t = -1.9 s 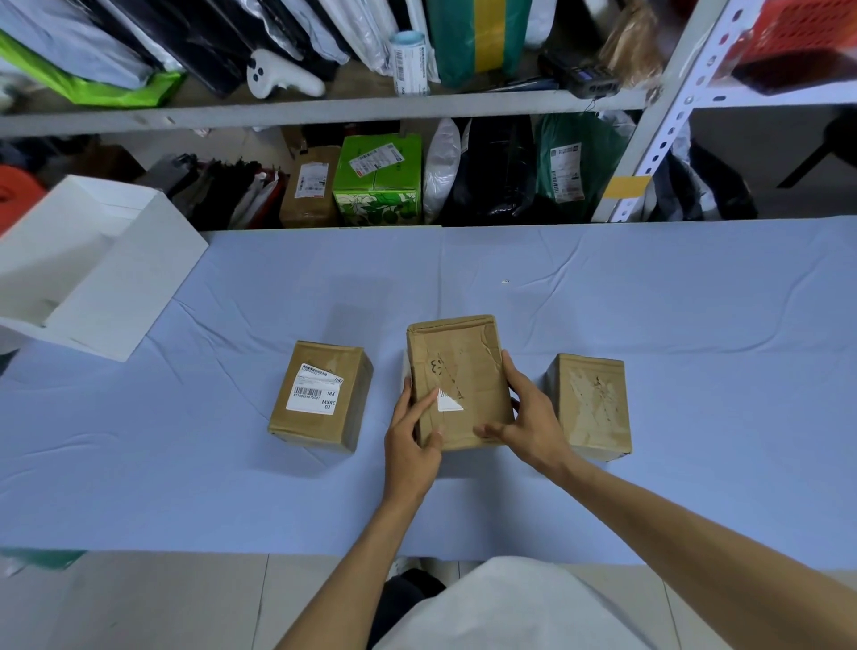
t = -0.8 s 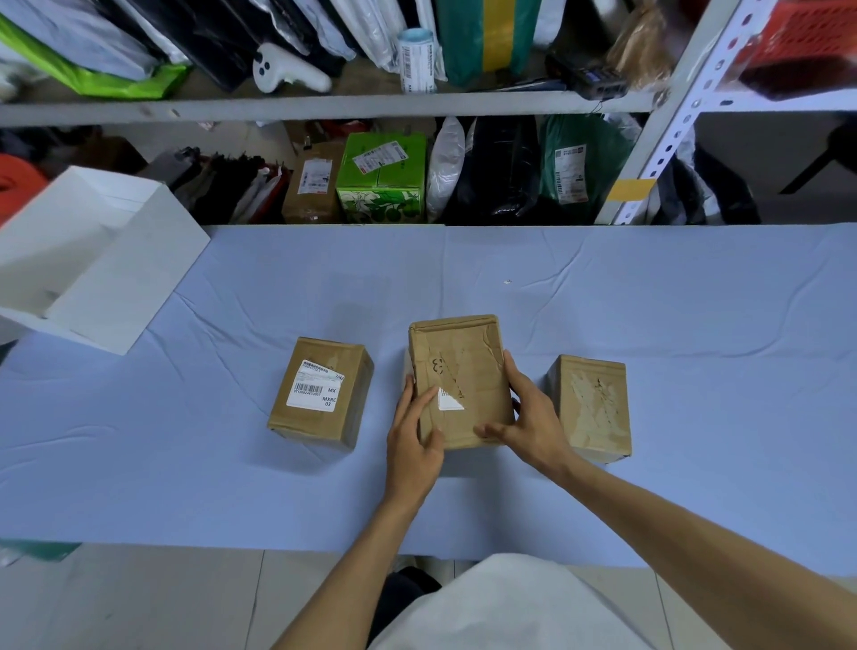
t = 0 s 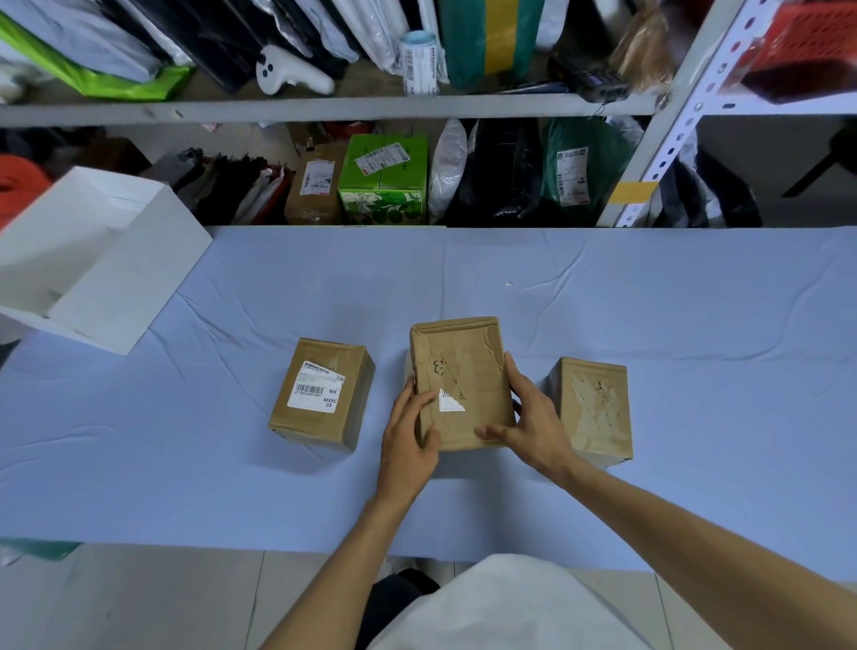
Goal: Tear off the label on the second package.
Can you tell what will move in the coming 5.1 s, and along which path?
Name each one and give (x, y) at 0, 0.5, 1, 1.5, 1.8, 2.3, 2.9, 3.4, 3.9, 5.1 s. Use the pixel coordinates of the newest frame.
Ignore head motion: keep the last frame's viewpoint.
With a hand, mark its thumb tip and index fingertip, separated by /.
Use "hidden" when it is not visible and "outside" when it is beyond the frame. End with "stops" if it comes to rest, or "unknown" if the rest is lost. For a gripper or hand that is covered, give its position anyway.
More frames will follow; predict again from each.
left hand: (433, 427)/(438, 394) (435, 416)/(426, 370) (441, 415)/(405, 357) (450, 414)/(407, 359) (439, 417)/(431, 397) (444, 411)/(439, 404) (445, 408)/(441, 409) (438, 401)/(437, 402) (446, 408)/(440, 403) (439, 410)/(443, 401)

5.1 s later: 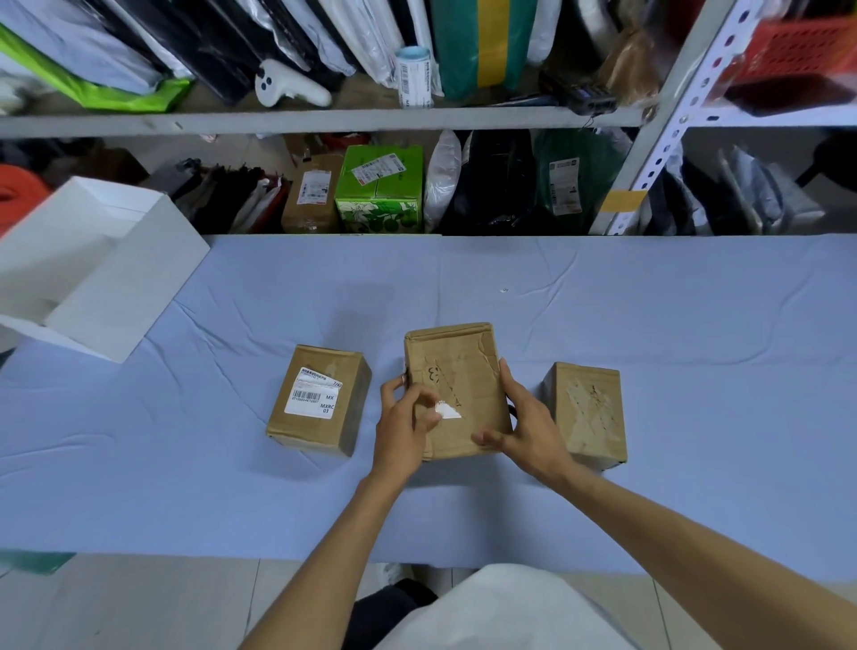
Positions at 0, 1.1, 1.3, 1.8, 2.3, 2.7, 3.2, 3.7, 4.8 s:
torn white paper label: (447, 410) (448, 410) (449, 410) (448, 411) (450, 411) (447, 410) (449, 408) (449, 411) (395, 356)
left hand: (436, 415)/(439, 405) (439, 408)/(437, 414) (438, 407)/(436, 413) (436, 406)/(436, 413) (440, 405)/(441, 403) (443, 415)/(443, 406) (443, 406)/(441, 407) (442, 406)/(441, 408) (406, 360)/(380, 338)
right hand: (469, 434)/(500, 359) (468, 441)/(501, 360) (468, 442)/(502, 360) (468, 442)/(501, 360) (469, 441)/(501, 359) (468, 438)/(501, 359) (468, 438)/(501, 359) (466, 439)/(502, 360) (463, 445)/(506, 335)

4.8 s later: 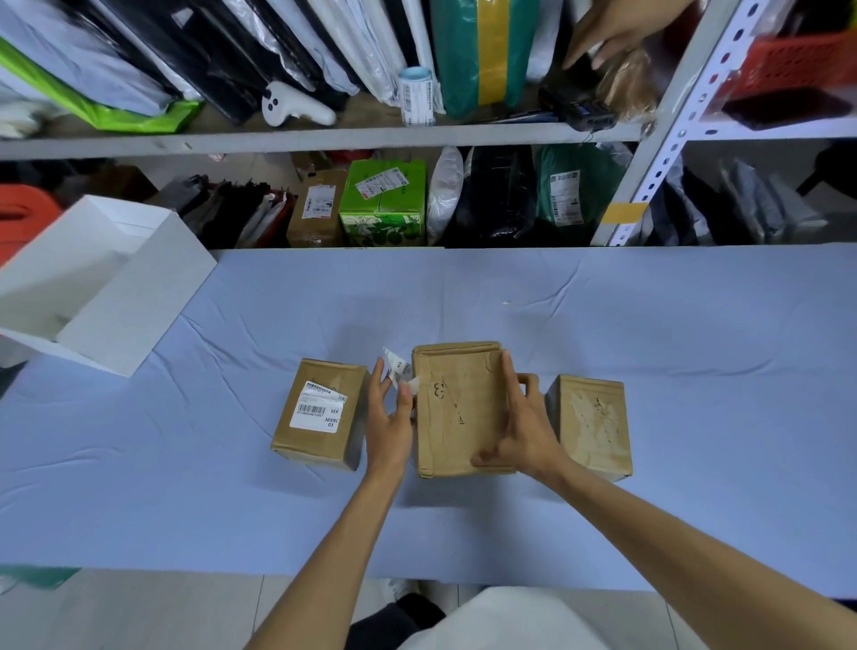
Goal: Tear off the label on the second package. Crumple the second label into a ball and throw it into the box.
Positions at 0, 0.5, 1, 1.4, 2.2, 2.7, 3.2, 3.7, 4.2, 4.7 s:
torn white paper label: (399, 370) (408, 373) (413, 369) (414, 368) (432, 383) (425, 382) (417, 357) (440, 345) (441, 356) (450, 352)
left hand: (411, 375)/(384, 352) (429, 380)/(390, 347) (433, 377)/(384, 346) (430, 372)/(383, 340) (439, 378)/(417, 354) (433, 385)/(415, 357) (413, 361)/(410, 342) (427, 348)/(427, 347) (435, 359)/(436, 348) (439, 350)/(449, 344)
right hand: (468, 459)/(509, 349) (450, 446)/(519, 337) (462, 406)/(506, 350) (479, 386)/(511, 363) (449, 421)/(504, 362) (483, 378)/(508, 361) (478, 366)/(485, 334) (457, 354)/(453, 336) (438, 364)/(439, 354) (454, 349)/(454, 354)

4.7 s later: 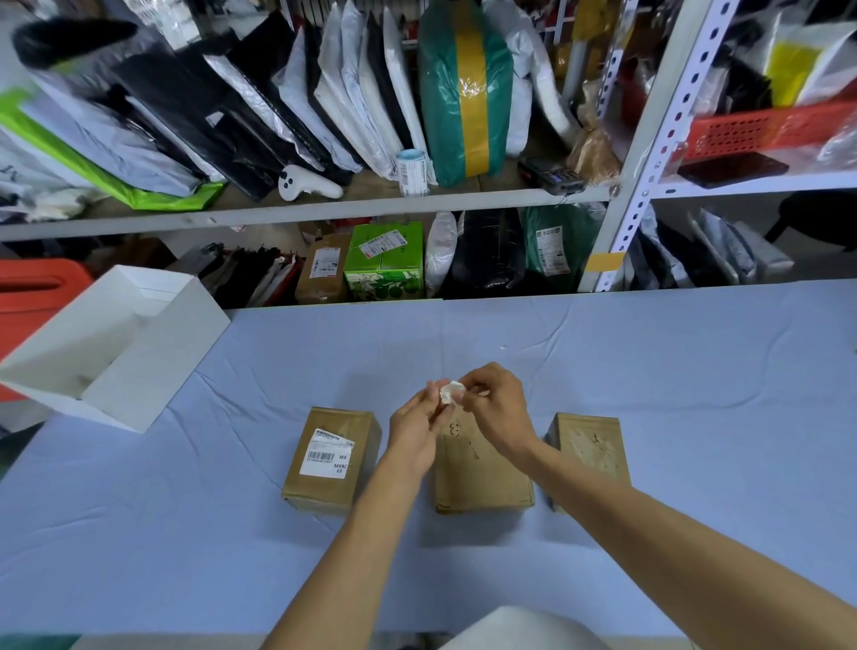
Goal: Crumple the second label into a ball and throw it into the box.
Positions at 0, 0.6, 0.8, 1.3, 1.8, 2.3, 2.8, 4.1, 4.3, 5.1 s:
torn white paper label: (451, 393) (452, 394) (450, 382) (441, 379) (446, 374) (437, 367) (426, 370) (120, 462) (76, 455) hidden
left hand: (441, 391)/(450, 386) (451, 397)/(454, 389) (446, 392)/(453, 378) (440, 378)/(444, 375) (443, 375)/(455, 364) (433, 370)/(431, 363) (425, 375)/(423, 370) (117, 468)/(122, 464) (82, 466)/(78, 456) outside/(7, 358)
right hand: (455, 390)/(455, 394) (458, 399)/(456, 396) (452, 392)/(449, 388) (449, 383)/(447, 377) (449, 371)/(451, 368) (437, 367)/(435, 368) (426, 369)/(426, 376) (121, 469)/(126, 462) (77, 460)/(86, 452) (62, 334)/(57, 332)

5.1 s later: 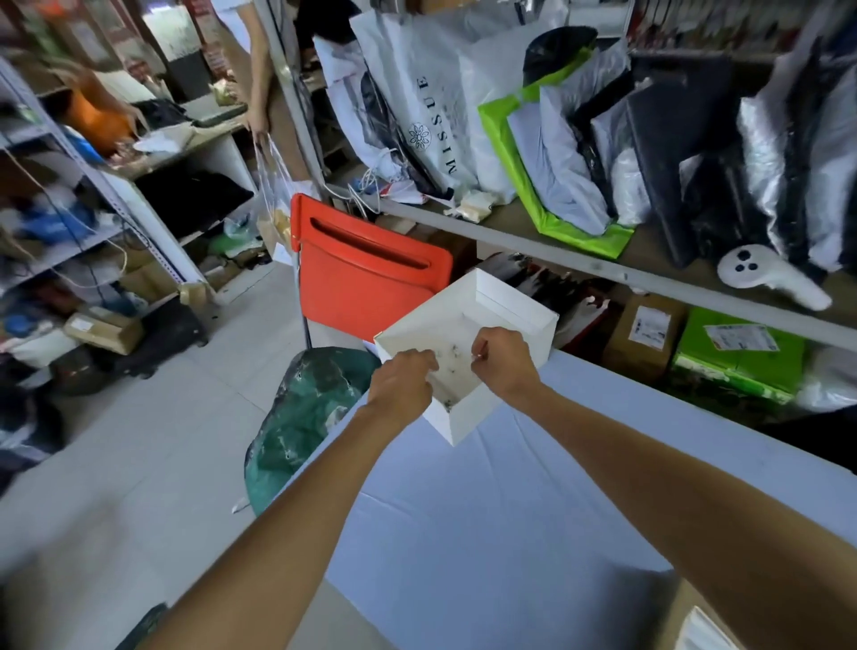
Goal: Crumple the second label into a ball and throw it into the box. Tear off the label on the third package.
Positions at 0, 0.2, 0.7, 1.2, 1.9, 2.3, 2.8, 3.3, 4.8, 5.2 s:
small cardboard box with barcode label: (696, 623) (696, 623) (696, 623) (696, 623) (696, 623) outside outside outside stops
left hand: (420, 378)/(433, 362) (420, 362)/(434, 347) (465, 357)/(475, 343) (614, 465)/(624, 457) (710, 602)/(716, 580) outside/(682, 585) outside/(678, 608) outside/(705, 624) outside/(704, 627) outside/(711, 641)
right hand: (482, 361)/(475, 356) (458, 324)/(463, 325) (492, 349)/(497, 338) (691, 479)/(696, 457) (856, 648)/outside outside/(802, 640) outside outside outside outside

